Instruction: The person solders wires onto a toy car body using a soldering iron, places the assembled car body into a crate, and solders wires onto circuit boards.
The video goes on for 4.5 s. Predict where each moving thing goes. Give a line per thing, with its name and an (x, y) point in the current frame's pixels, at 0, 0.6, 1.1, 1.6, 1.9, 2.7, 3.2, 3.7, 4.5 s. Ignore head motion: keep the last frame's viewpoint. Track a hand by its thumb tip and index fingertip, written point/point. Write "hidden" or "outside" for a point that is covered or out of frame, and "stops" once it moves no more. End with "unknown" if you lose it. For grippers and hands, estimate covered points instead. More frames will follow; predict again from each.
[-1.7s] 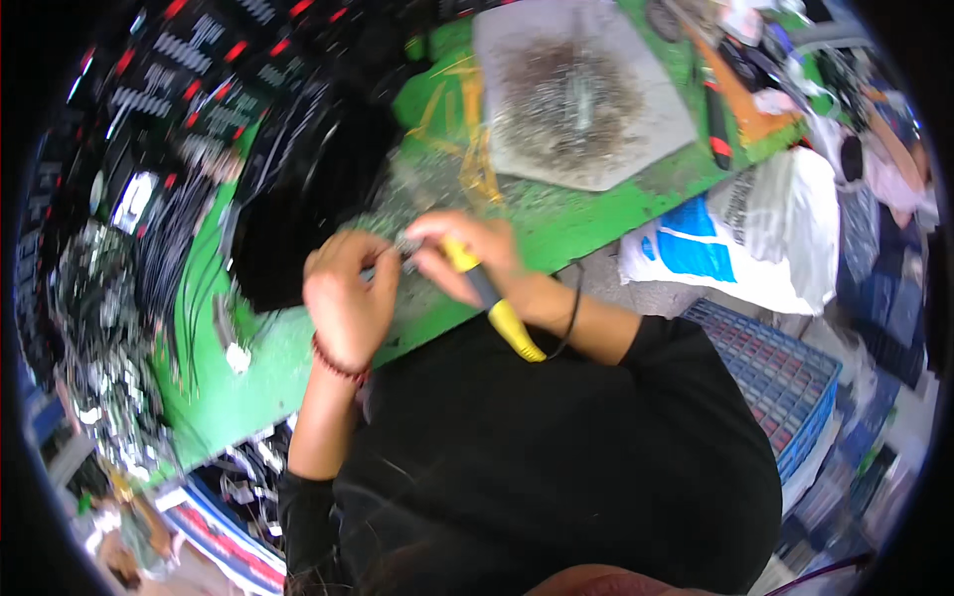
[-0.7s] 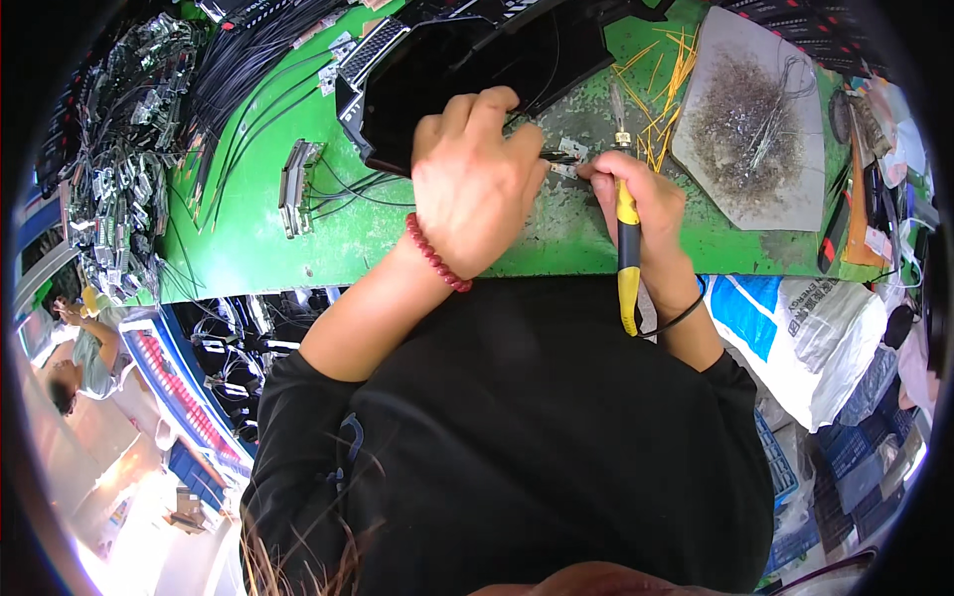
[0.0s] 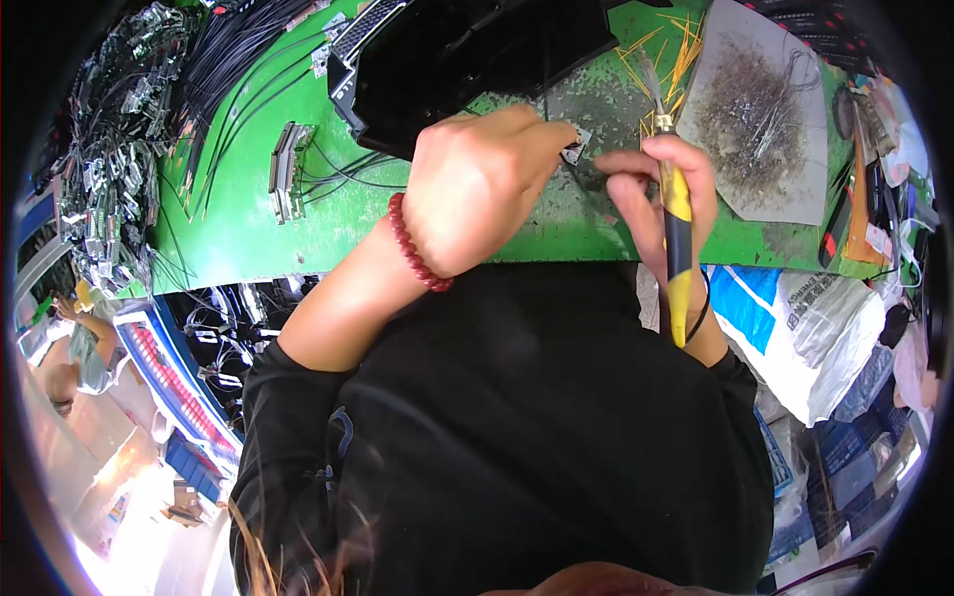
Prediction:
yellow and black soldering iron: (677, 223) (678, 248) (682, 231) (683, 221) (674, 225) (663, 236) (750, 230) (809, 265) (764, 246)
left hand: (539, 153)/(564, 132) (582, 191)/(582, 177) (592, 163)/(584, 170) (584, 167)/(579, 170) (577, 164)/(570, 165) (583, 186)/(573, 183) (566, 154)/(558, 150) (553, 157)/(547, 154) (556, 151)/(549, 148)
right hand: (604, 184)/(638, 145) (607, 181)/(659, 152) (616, 169)/(668, 142) (610, 183)/(651, 134) (599, 180)/(640, 135) (594, 185)/(632, 149) (765, 213)/(719, 155) (795, 221)/(802, 214) (736, 218)/(741, 200)

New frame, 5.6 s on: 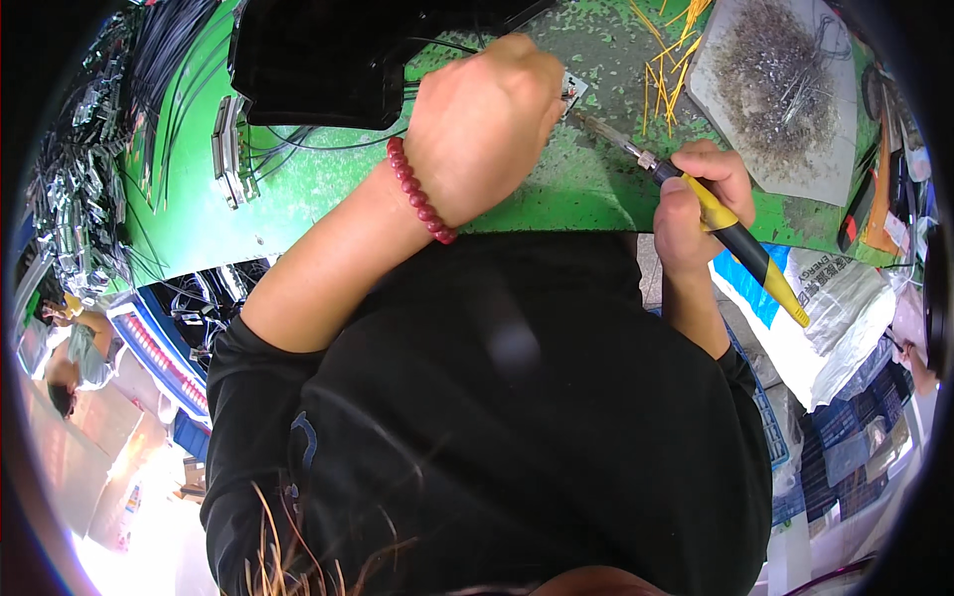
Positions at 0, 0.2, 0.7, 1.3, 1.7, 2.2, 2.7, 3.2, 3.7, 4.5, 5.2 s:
yellow and black soldering iron: (723, 223) (721, 224) (726, 226) (725, 227) (729, 234) (697, 210) (644, 170) (767, 243) (828, 268) (836, 331) (570, 170)
black toy car body: (358, 37) (358, 37) (358, 37) (358, 37) (358, 37) (358, 37) (358, 37) outside (634, 89) (628, 116) (271, 345)
chrome toy car light piece with wires: (232, 149) (232, 149) (232, 149) (232, 149) (232, 149) (232, 149) (232, 149) (237, 146) hidden outside (268, 324)
left hand: (546, 98)/(537, 95) (546, 97)/(537, 94) (546, 96)/(535, 94) (548, 97)/(536, 95) (547, 102)/(537, 99) (548, 98)/(535, 101) (546, 108)/(545, 60) (405, 139)/(445, 86) (705, 96)/(724, 80) (420, 46)/(417, 45) (249, 385)/(239, 378)
right hand: (663, 178)/(679, 160) (658, 176)/(675, 160) (670, 177)/(686, 163) (661, 175)/(677, 161) (675, 190)/(685, 168) (649, 152)/(664, 105) (583, 94)/(609, 74) (634, 101)/(782, 25) (830, 186)/(875, 205) (829, 281)/(874, 206) (441, 130)/(428, 58)

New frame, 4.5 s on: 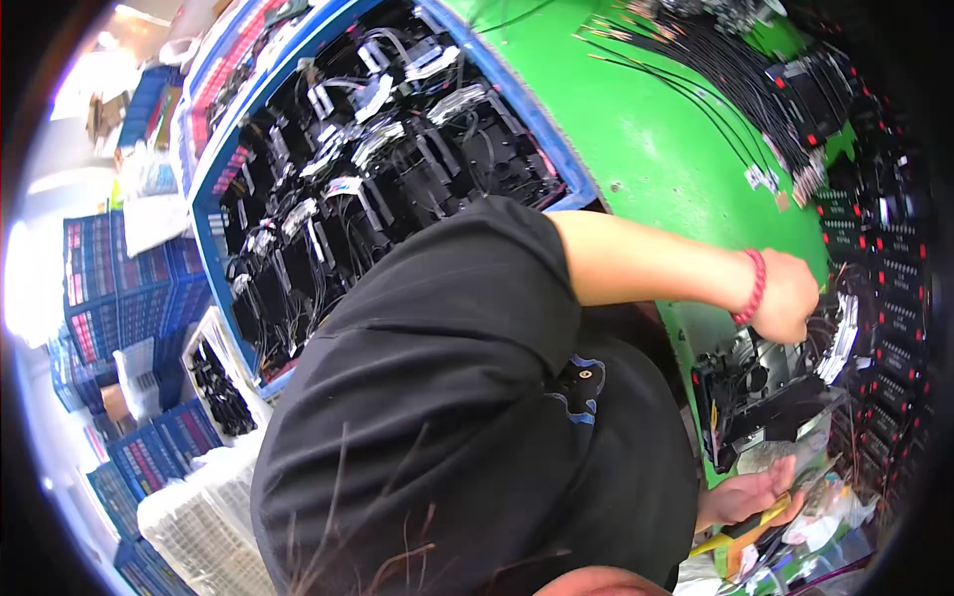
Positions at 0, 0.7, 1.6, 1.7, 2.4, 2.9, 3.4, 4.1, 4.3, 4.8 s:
yellow and black soldering iron: (757, 520) (754, 391) (754, 384) (745, 371) (724, 337) (717, 360) (726, 374) (735, 405) (733, 402) (739, 417)
black toy car body: (763, 395) (370, 162) (258, 153) (213, 172) (241, 174) (290, 140) hidden hidden hidden hidden
chrome toy car light piece with wires: (841, 337) (398, 152) (260, 183) (242, 188) (264, 205) (311, 169) hidden hidden hidden hidden
small circuit board with black wire: (781, 200) (781, 200) (781, 200) (781, 200) (781, 200) (781, 200) (781, 200) (781, 200) (782, 206) (812, 268)
left hand: (792, 328)/(776, 310) (327, 146)/(328, 130) (249, 201)/(245, 198) (207, 198)/(201, 200) (233, 198)/(226, 203) (282, 157)/(272, 150) (290, 83)/(278, 79) (766, 184)/(769, 182) (759, 179)/(763, 177) (780, 220)/(787, 222)
right hand: (773, 493)/(799, 482) (754, 336)/(776, 319) (750, 329)/(768, 311) (738, 313)/(756, 294) (711, 286)/(730, 265) (712, 299)/(731, 280) (724, 323)/(743, 314) (734, 363)/(751, 355) (731, 359)/(750, 351) (743, 374)/(762, 370)

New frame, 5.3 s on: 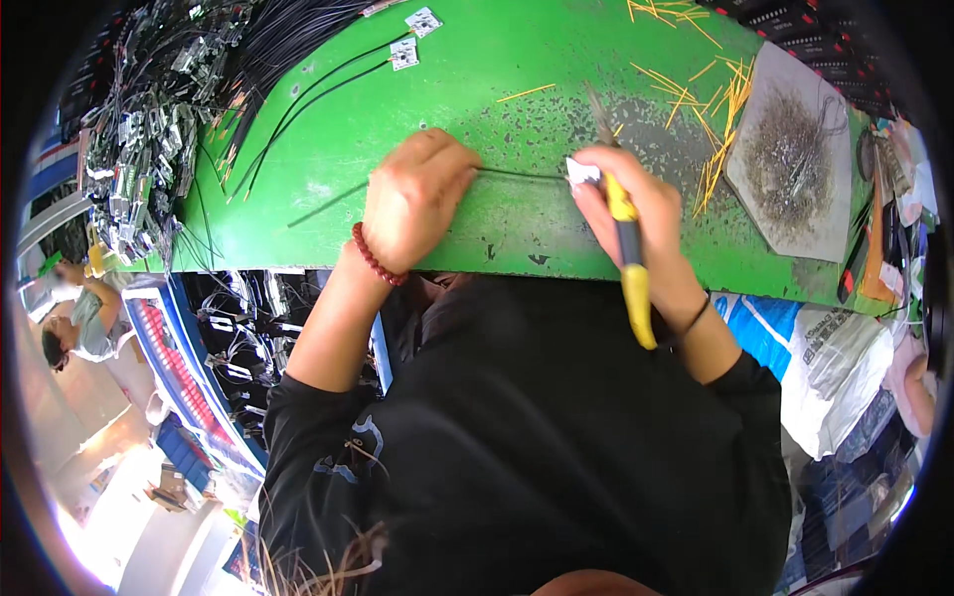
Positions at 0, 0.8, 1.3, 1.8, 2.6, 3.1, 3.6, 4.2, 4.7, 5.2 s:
yellow and black soldering iron: (626, 226) (632, 235) (643, 201) (818, 293) (828, 300) (702, 239) (683, 239) (759, 267) (774, 266) (770, 256)
small circuit board with black wire: (583, 173) (564, 190) (555, 165) stops
short yellow wire: (526, 92) (526, 92) (526, 92) (530, 148) (531, 179) (542, 175) (545, 174) hidden hidden hidden
short yellow wire: (617, 131) (617, 131) (617, 131) (617, 131) (617, 131) (617, 131) (617, 131) (617, 131) (634, 143) (606, 135)
left hand: (466, 177)/(472, 166) (519, 187)/(517, 177) (512, 132)/(503, 123) (516, 153)/(515, 144) (515, 181)/(515, 177) (528, 173)/(526, 173) (530, 175)/(527, 177) (560, 171)/(557, 164) (606, 148)/(603, 143) (573, 147)/(568, 139)
right hand: (576, 186)/(581, 157) (573, 207)/(577, 177) (605, 151)/(604, 122) (826, 278)/(812, 225) (814, 268)/(821, 252) (655, 213)/(663, 196) (631, 215)/(641, 198) (727, 237)/(733, 218) (750, 229)/(755, 211) (744, 222)/(747, 205)

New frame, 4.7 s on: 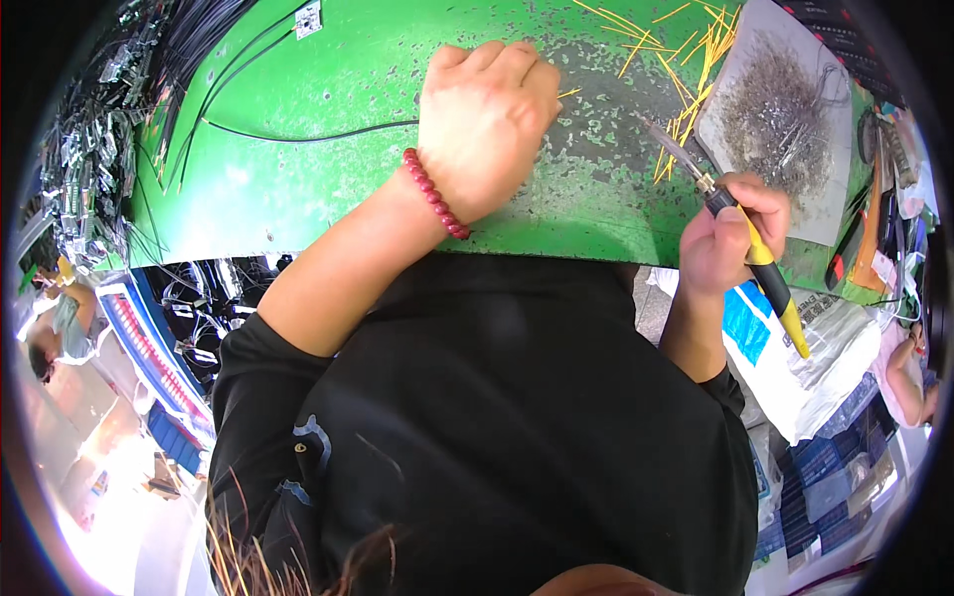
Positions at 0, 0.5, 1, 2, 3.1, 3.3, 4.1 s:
yellow and black soldering iron: (756, 253) (752, 242) (655, 215) (614, 182) (595, 152) (590, 155) hidden
short yellow wire: hidden hidden hidden hidden (473, 149) (468, 154) (235, 334)
short yellow wire: (568, 94) (527, 82) (470, 140) (467, 133) (477, 152) (475, 155) (240, 338)
left hand: (549, 102)/(544, 96) (496, 103)/(488, 93) (449, 142)/(446, 137) (451, 142)/(444, 137) (89, 187)/(72, 175) (82, 205)/(68, 189) unknown
right hand: (729, 207)/(737, 185) (722, 198)/(727, 178) (592, 183)/(608, 162) (552, 154)/(571, 91) (537, 114)/(539, 78) (534, 114)/(533, 78) unknown

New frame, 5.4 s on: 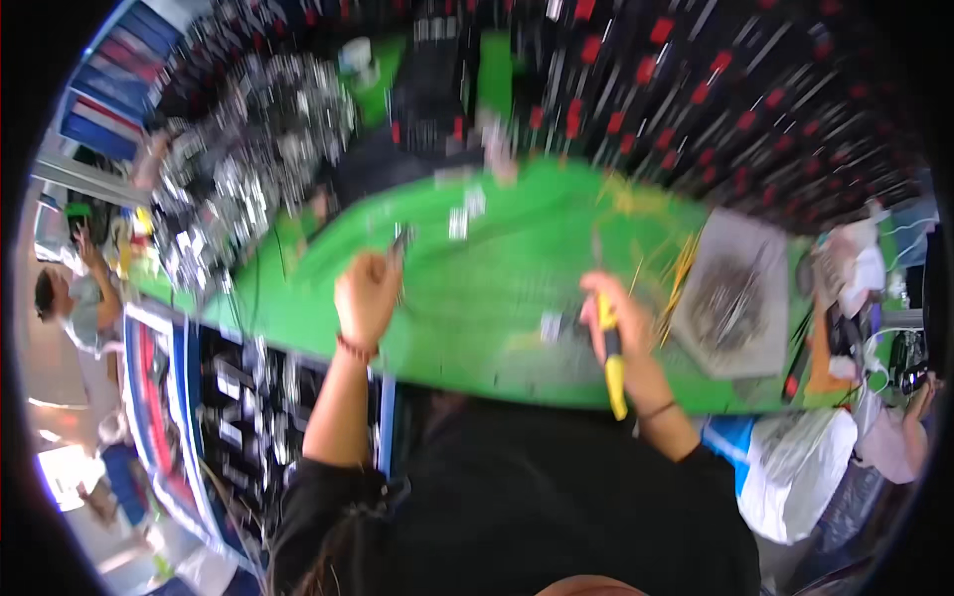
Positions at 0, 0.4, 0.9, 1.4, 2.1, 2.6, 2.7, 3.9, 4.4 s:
yellow and black soldering iron: (610, 334) (609, 351) (622, 336) (612, 363) (615, 360) (614, 362) (629, 366) (765, 400) (675, 355)
chrome toy car light piece with wires: (400, 246) (396, 275) stops
left hand: (398, 283)/(388, 286) (501, 298)/(509, 274) (548, 324)/(549, 320) (549, 330)/(550, 322) (545, 335)/(545, 334) (546, 338)/(544, 335) (543, 335)/(542, 332) (532, 327)/(534, 323) (545, 326)/(544, 323)
right hand: (582, 325)/(577, 301) (573, 322)/(577, 300) (596, 304)/(607, 280) (574, 331)/(597, 301) (575, 331)/(598, 297) (574, 333)/(588, 301) (589, 338)/(601, 302) (755, 377)/(757, 374) (642, 348)/(643, 337)

